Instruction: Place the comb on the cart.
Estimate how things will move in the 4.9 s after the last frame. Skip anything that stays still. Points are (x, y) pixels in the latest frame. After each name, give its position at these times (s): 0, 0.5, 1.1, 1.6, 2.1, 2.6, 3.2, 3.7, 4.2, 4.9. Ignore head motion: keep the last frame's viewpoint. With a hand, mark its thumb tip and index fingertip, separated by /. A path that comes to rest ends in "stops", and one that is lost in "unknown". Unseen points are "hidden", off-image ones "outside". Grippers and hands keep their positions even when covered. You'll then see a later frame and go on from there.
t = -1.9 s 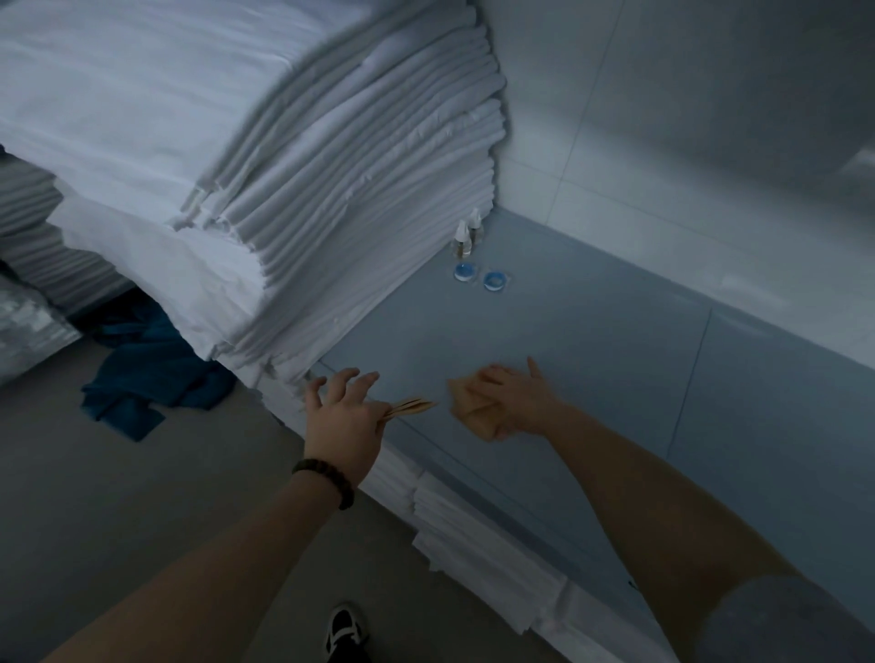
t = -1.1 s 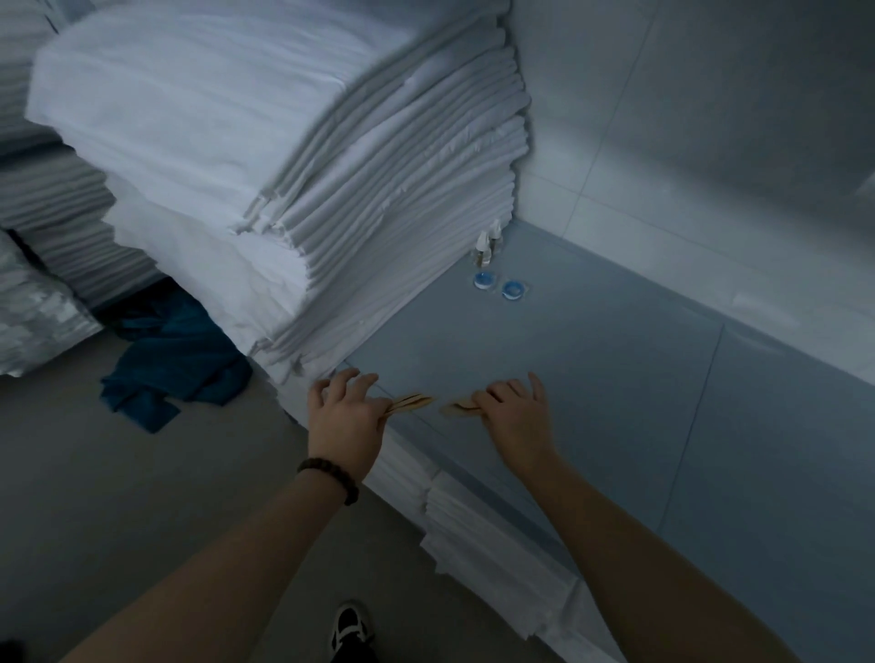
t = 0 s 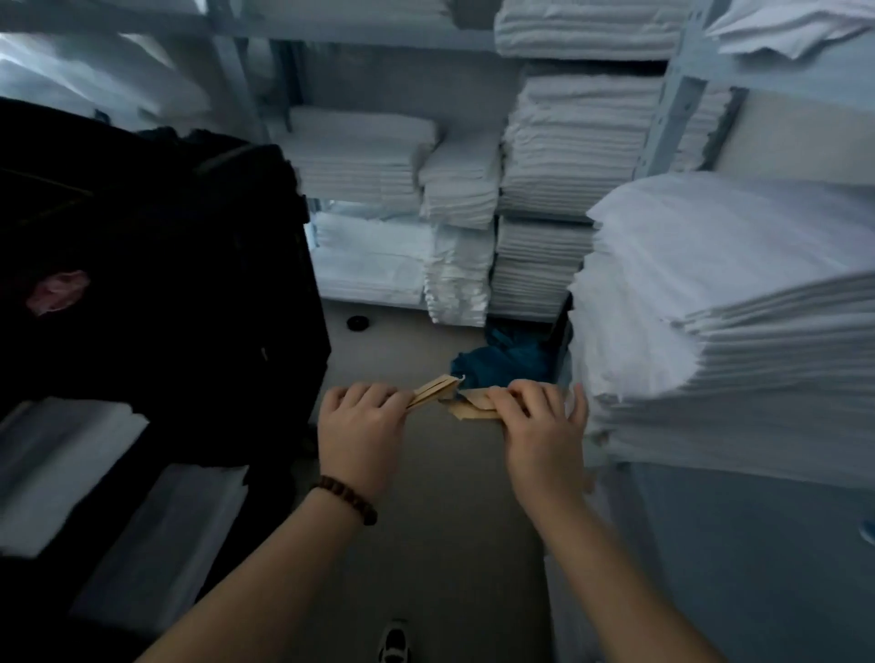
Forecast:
long brown paper packets: (429, 391) (136, 335) outside outside outside outside outside outside outside outside
square brown paper packets: (473, 405) (222, 343) outside outside outside outside outside stops
left hand: (401, 408)/(407, 403) (114, 368)/(118, 355) outside outside outside outside outside outside outside outside
right hand: (513, 424)/(499, 395) (275, 346)/(249, 322) outside outside outside outside outside outside outside outside

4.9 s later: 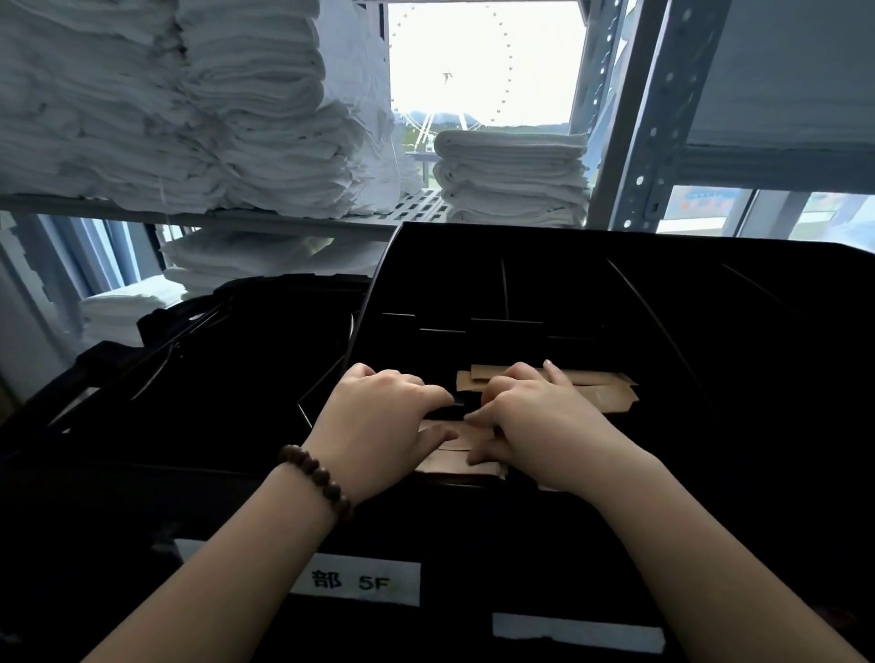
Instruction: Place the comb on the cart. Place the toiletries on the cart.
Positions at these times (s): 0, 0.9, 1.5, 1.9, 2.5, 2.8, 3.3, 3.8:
long brown paper packets: (454, 454) (475, 463) hidden hidden hidden hidden hidden hidden
left hand: (464, 417)/(460, 385) outside outside unknown
right hand: (457, 448)/(454, 415) outside unknown

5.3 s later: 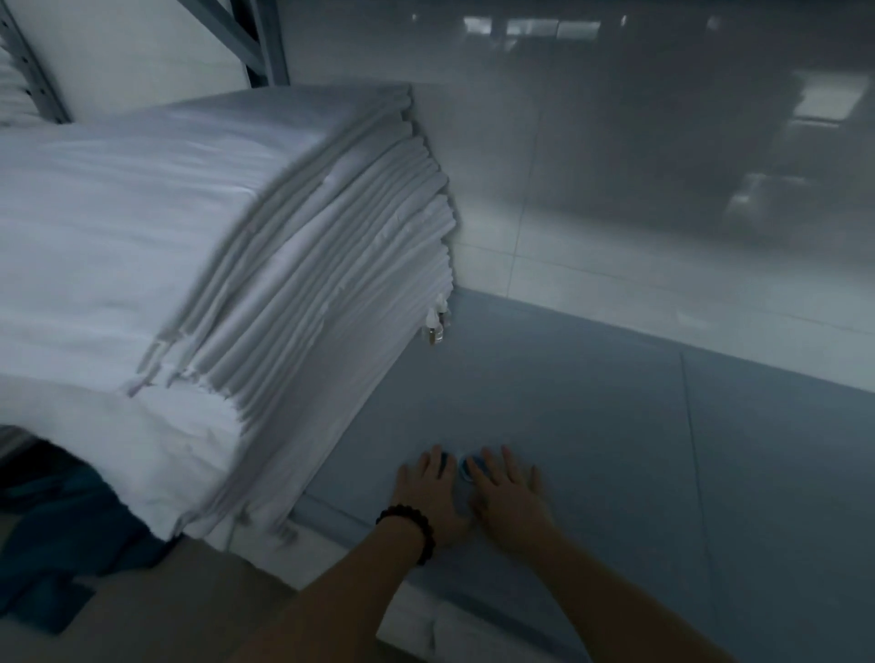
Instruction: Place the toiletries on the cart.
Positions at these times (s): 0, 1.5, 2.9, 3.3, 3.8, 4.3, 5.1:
wrapped round blue item: (443, 462) (390, 512) hidden hidden hidden hidden hidden
wrapped round blue item: (470, 468) (434, 500) hidden hidden hidden hidden hidden
left hand: (474, 506)/(449, 449) (401, 510)/(378, 466) unknown
right hand: (474, 493)/(470, 452) (421, 518)/(425, 466) unknown

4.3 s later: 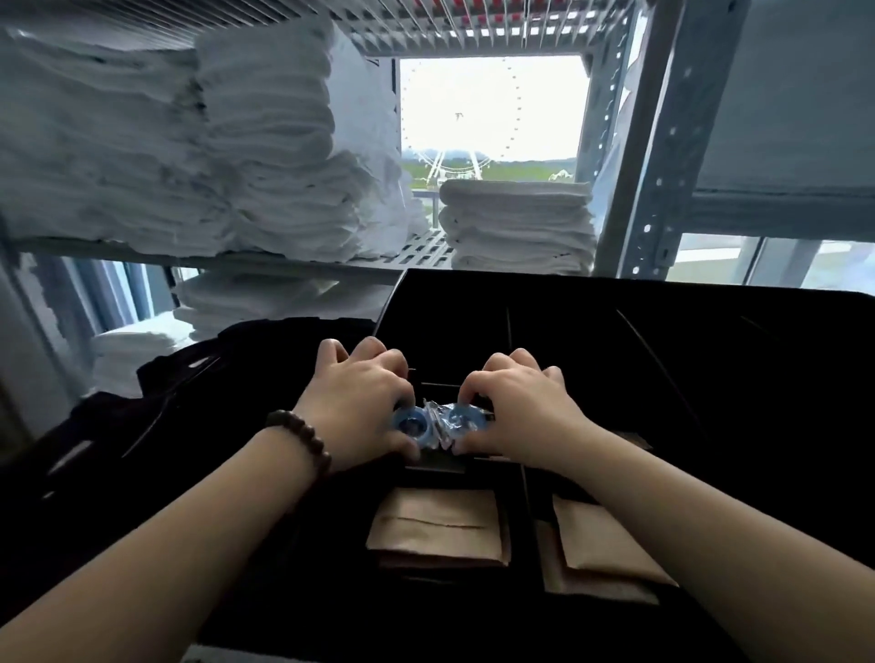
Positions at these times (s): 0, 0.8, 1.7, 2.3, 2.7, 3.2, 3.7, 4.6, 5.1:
wrapped round blue item: (413, 425) (426, 452) (421, 455) (418, 457) (418, 457) (418, 457) hidden hidden hidden
wrapped round blue item: (465, 421) (445, 456) (426, 453) (442, 457) (442, 457) (442, 457) hidden hidden hidden
left hand: (436, 447)/(418, 409) (431, 457)/(419, 409) (432, 519)/(395, 463) (444, 433)/(431, 380) (538, 443)/(516, 386) outside unknown
right hand: (441, 440)/(453, 401) (430, 475)/(447, 425) (436, 531)/(413, 464) (449, 441)/(451, 382) (565, 426)/(572, 388) outside unknown

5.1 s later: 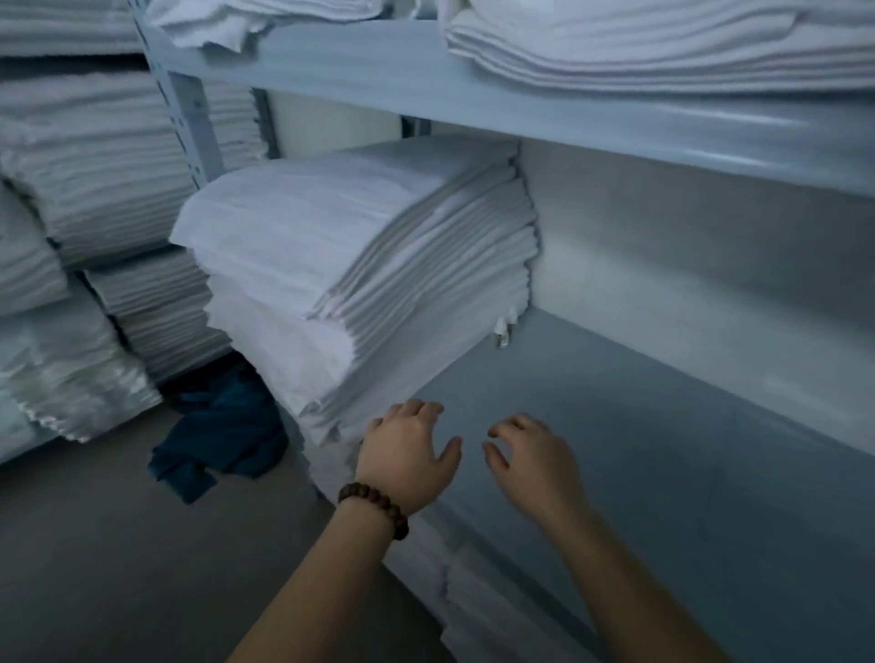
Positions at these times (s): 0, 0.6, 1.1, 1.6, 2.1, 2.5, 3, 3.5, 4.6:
small clear bottle with white cap: (502, 334) (502, 334) (502, 334) (502, 334) (500, 345) (499, 355) (475, 416) (459, 451) (406, 439)
small clear bottle with white cap: (513, 321) (513, 321) (513, 321) (513, 325) (514, 329) (509, 351) (491, 415) (482, 459) (431, 448)
left hand: (461, 431)/(443, 399) (476, 382)/(468, 357) (484, 369)/(482, 344) (508, 343)/(501, 306) (505, 326)/(508, 316) (492, 347)/(498, 327) (471, 402)/(476, 383) (455, 444)/(461, 426) (409, 452)/(401, 437)
right hand: (485, 438)/(489, 432) (493, 389)/(499, 388) (503, 373)/(507, 365) (508, 327)/(519, 306) (508, 321)/(510, 325) (508, 344)/(508, 346) (490, 405)/(485, 412) (476, 456)/(482, 456) (427, 447)/(432, 436)

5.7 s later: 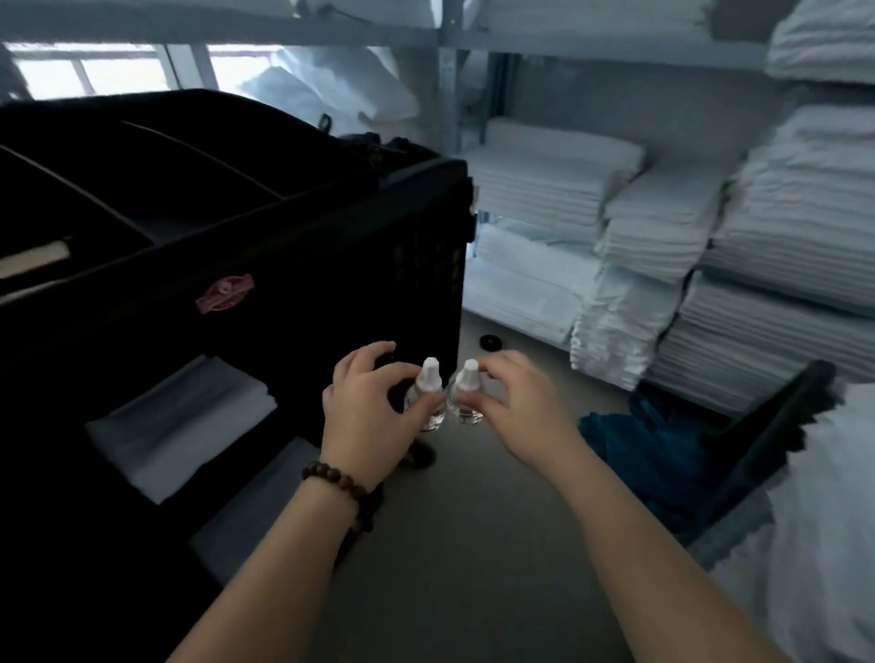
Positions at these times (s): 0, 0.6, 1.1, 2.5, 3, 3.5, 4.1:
small clear bottle with white cap: (428, 394) (278, 185) (209, 140) (232, 203) (241, 200) (245, 203) hidden
small clear bottle with white cap: (468, 392) (316, 182) (236, 121) (257, 192) (267, 191) (266, 191) hidden
left hand: (441, 390)/(427, 370) (295, 183)/(285, 185) (213, 139)/(203, 146) (223, 196)/(222, 190) (240, 198)/(237, 194) (242, 166)/(227, 154) (285, 145)/(265, 129)
right hand: (456, 379)/(458, 373) (308, 186)/(305, 178) (224, 132)/(223, 126) (240, 190)/(244, 187) (255, 194)/(259, 195) (248, 165)/(231, 155) (292, 138)/(284, 128)

